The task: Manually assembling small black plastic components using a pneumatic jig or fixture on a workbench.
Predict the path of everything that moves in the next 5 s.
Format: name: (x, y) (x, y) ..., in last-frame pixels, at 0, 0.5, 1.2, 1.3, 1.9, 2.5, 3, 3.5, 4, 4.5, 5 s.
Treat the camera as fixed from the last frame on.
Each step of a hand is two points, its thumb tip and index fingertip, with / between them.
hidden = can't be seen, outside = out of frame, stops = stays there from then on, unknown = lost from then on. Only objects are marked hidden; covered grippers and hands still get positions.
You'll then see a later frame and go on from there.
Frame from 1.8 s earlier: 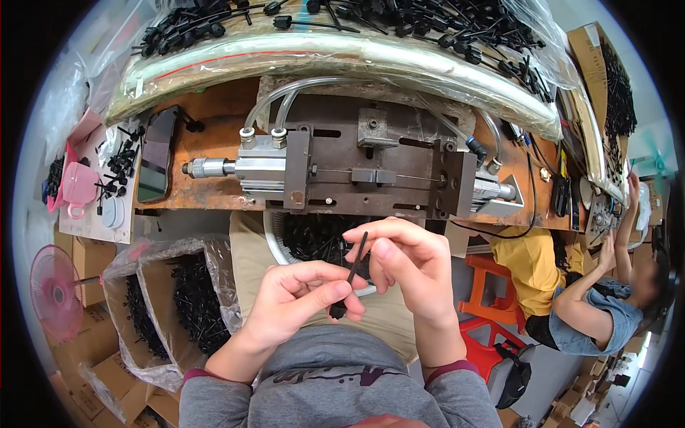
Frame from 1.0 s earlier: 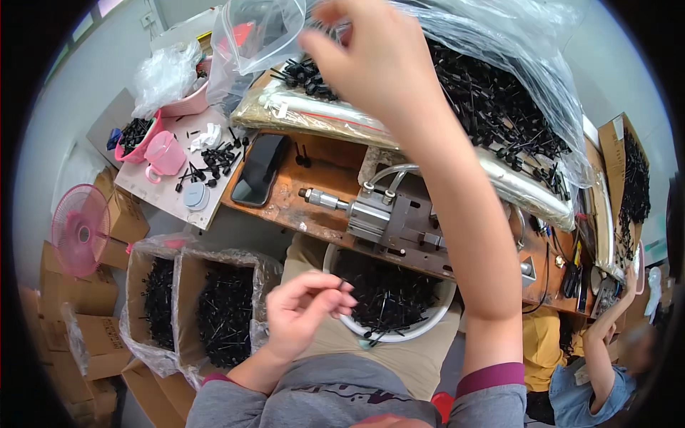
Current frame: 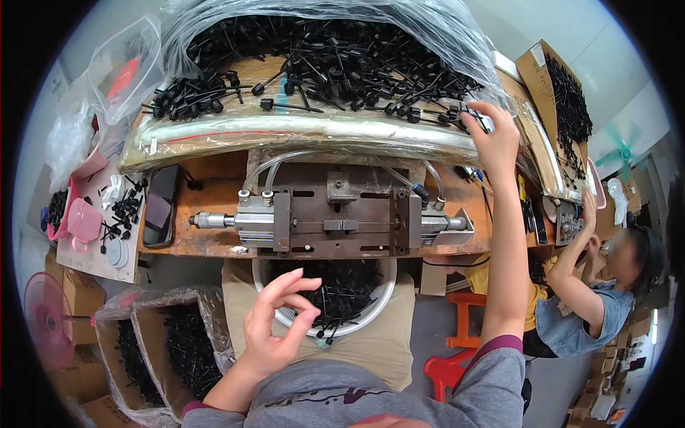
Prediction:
bunch of black plastic stems: (471, 116) (404, 105) (448, 70) (454, 80) (402, 248) (426, 276) (392, 265) (414, 271) (410, 279) hidden hidden
black plastic stem with cap: hidden hidden hidden hidden (343, 250) (341, 224) (342, 234) hidden hidden hidden hidden
black plastic stem with cap: hidden hidden hidden hidden hidden hidden hidden hidden hidden (343, 241) (343, 224)
black plastic stem with cap: hidden hidden hidden hidden hidden hidden hidden hidden hidden (401, 276) (375, 272)
left hand: (308, 312)/(295, 269) (307, 319)/(296, 283) (309, 319)/(301, 285) (319, 305)/(317, 278) (338, 284)/(340, 266) (340, 271)/(341, 255) (371, 320)/(375, 288) (345, 276)/(343, 262) (351, 274)/(349, 254) (339, 286)/(343, 266) (339, 272)/(343, 255)
right hand: (469, 116)/(471, 106) (419, 115)/(398, 95) (426, 72)/(426, 70) (442, 76)/(436, 76) (384, 252)/(382, 242) (408, 269)/(419, 260) (393, 271)/(387, 254) (402, 262)/(407, 249) (391, 277)/(399, 269) (382, 276)/(398, 250) (364, 286)/(380, 270)

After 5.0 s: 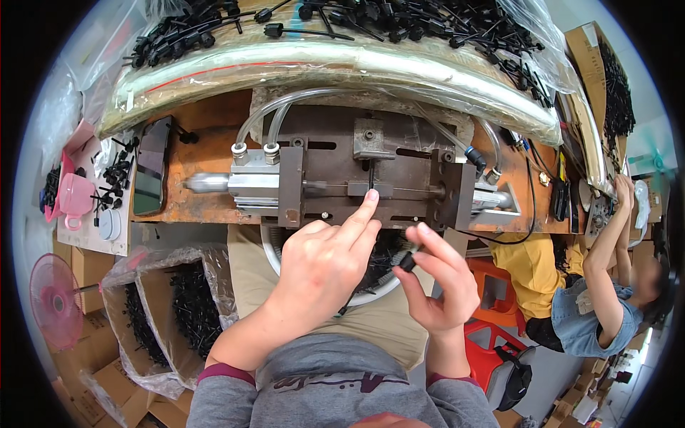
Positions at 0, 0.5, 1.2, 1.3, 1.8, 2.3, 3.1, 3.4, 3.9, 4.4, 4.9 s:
black plastic stem with cap: (411, 258) (379, 200) (369, 207) (369, 207) hidden hidden hidden hidden hidden hidden hidden
left hand: (363, 246)/(369, 227) (352, 306)/(361, 290) (355, 324)/(353, 304) (354, 325)/(351, 306) (352, 327)/(350, 313) (353, 321)/(351, 309) (350, 319)/(351, 306) (347, 318)/(347, 306) (347, 319)/(346, 307) (351, 330)/(356, 303) (353, 336)/(365, 293)
right hand: (393, 269)/(417, 254) (381, 262)/(385, 243) (377, 195)/(397, 174) (385, 70)/(410, 47) (368, 8)/outside (407, 15)/outside (405, 13)/outside (408, 13)/outside outside outside outside

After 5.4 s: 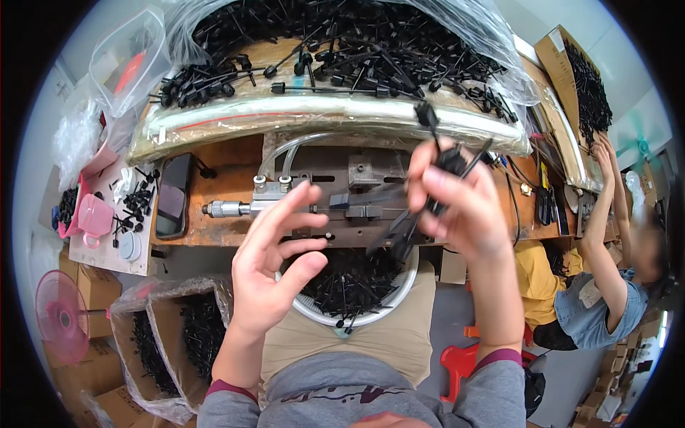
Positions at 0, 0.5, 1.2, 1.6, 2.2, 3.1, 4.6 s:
bunch of black plastic stems: (439, 182) (438, 218) (476, 241) (436, 266) (405, 278) (457, 254) (454, 264)
black plastic stem with cap: hidden (363, 280) (366, 211) (366, 209) hidden hidden hidden
black plastic stem with cap: hidden hidden hidden hidden (395, 269) (365, 209) hidden
left hand: (324, 256)/(307, 191) (359, 313)/(359, 281) (365, 260)/(366, 244) (368, 263)/(369, 242) (383, 302)/(385, 274) (360, 260)/(364, 242) (364, 261)/(364, 241)
right hand: (430, 168)/(413, 164) (439, 209)/(423, 204) (463, 236)/(468, 223) (421, 255)/(428, 235) (391, 267)/(397, 247) (452, 248)/(449, 241) (433, 257)/(434, 245)

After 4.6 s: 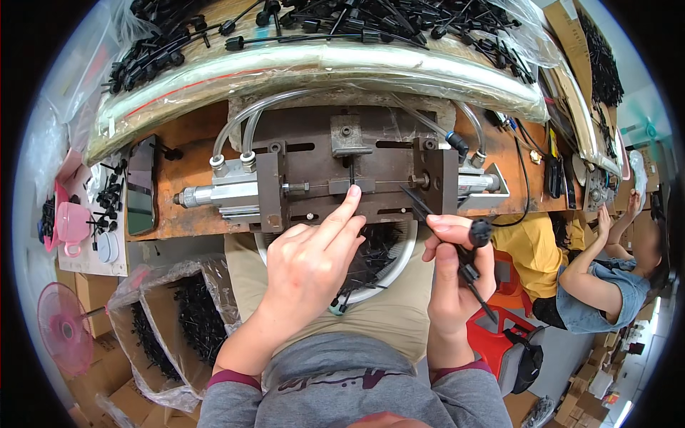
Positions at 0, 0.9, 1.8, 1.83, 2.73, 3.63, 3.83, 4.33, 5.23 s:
bunch of black plastic stems: (462, 255) (446, 269) (401, 269) (397, 269) (441, 252) hidden hidden hidden hidden
black plastic stem with cap: hidden hidden hidden hidden hidden (450, 273) (451, 267) (431, 249) (385, 249)
left hand: (354, 244)/(353, 222) (355, 261)/(351, 241) (383, 296)/(379, 265) (381, 295)/(378, 265) (356, 243)/(354, 224) (354, 256)/(353, 234) (353, 246)/(355, 225) (363, 263)/(361, 239) (366, 298)/(376, 277)
right hand: (437, 245)/(439, 229) (403, 258)/(411, 243) (383, 264)/(386, 233) (380, 264)/(383, 233) (450, 243)/(447, 200) (435, 254)/(410, 235) (446, 261)/(414, 247) (425, 252)/(404, 250) (391, 243)/(372, 237)

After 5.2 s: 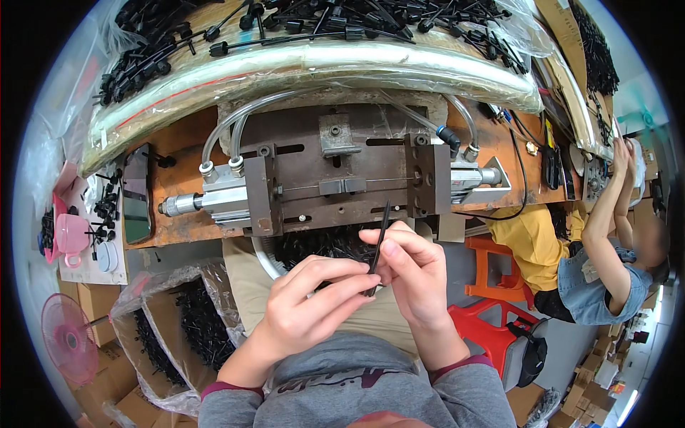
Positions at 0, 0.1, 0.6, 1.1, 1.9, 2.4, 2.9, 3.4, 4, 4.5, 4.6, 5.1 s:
black plastic stem with cap: (379, 248) (379, 253) (355, 219) (343, 181) hidden hidden hidden hidden hidden hidden hidden hidden
black plastic stem with cap: hidden hidden hidden hidden hidden hidden hidden hidden (363, 245) (338, 187) (322, 202) (344, 185)
black plastic stem with cap: hidden hidden hidden hidden hidden outside (386, 4) outside (409, 201) (449, 216) (453, 224) (444, 240)
left hand: (362, 298)/(370, 277) (361, 300)/(370, 280) (350, 278)/(355, 257) (345, 244)/(348, 225) (356, 308)/(358, 293) (345, 301)/(348, 292) (341, 293)/(343, 283) (352, 303)/(355, 270) (352, 278)/(355, 250) (332, 244)/(333, 214) (335, 247)/(336, 217) (352, 247)/(350, 226)
right hand: (384, 242)/(365, 236) (384, 247)/(372, 249) (380, 243)/(377, 225) (414, 237)/(413, 222) (373, 7)/outside (383, 11)/outside (385, 17)/outside outside (400, 213)/(394, 198) (436, 220)/(437, 202) (437, 230)/(440, 213) (429, 247)/(431, 231)

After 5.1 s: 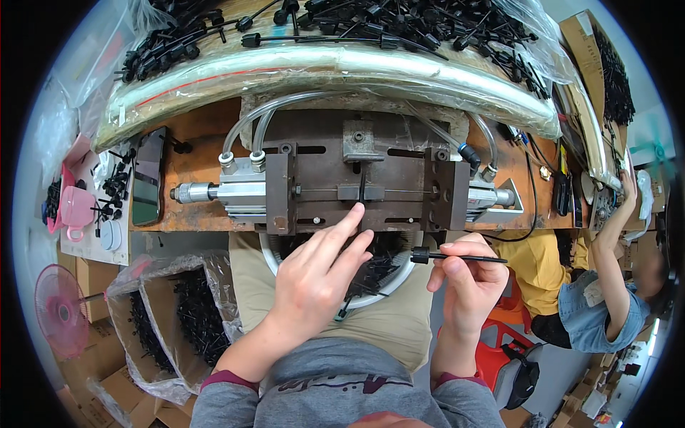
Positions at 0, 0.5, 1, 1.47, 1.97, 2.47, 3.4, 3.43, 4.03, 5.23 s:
black plastic stem with cap: (455, 257) (446, 264) (427, 263) (352, 210) (360, 186) (361, 186) hidden hidden hidden hidden
bunch of black plastic stems: hidden hidden hidden hidden (411, 24) (413, 16) (466, 53) (465, 92) (347, 234) (263, 230)
left hand: (363, 255)/(364, 233) (364, 251)/(363, 231) (371, 265)/(372, 236) (354, 269)/(360, 249) (357, 249)/(359, 231) (355, 248)/(358, 232) (360, 296)/(345, 238) (350, 292)/(347, 230) (356, 232)/(370, 253) (286, 237)/(312, 236)
right hand: (440, 262)/(444, 246) (429, 268)/(432, 258) (411, 261)/(420, 272) (447, 178)/(448, 172) (436, 23)/(402, 1) (415, 21)/(401, 4) (481, 40)/(471, 17) (459, 89)/(456, 49) (365, 302)/(351, 275) (375, 253)/(361, 223)

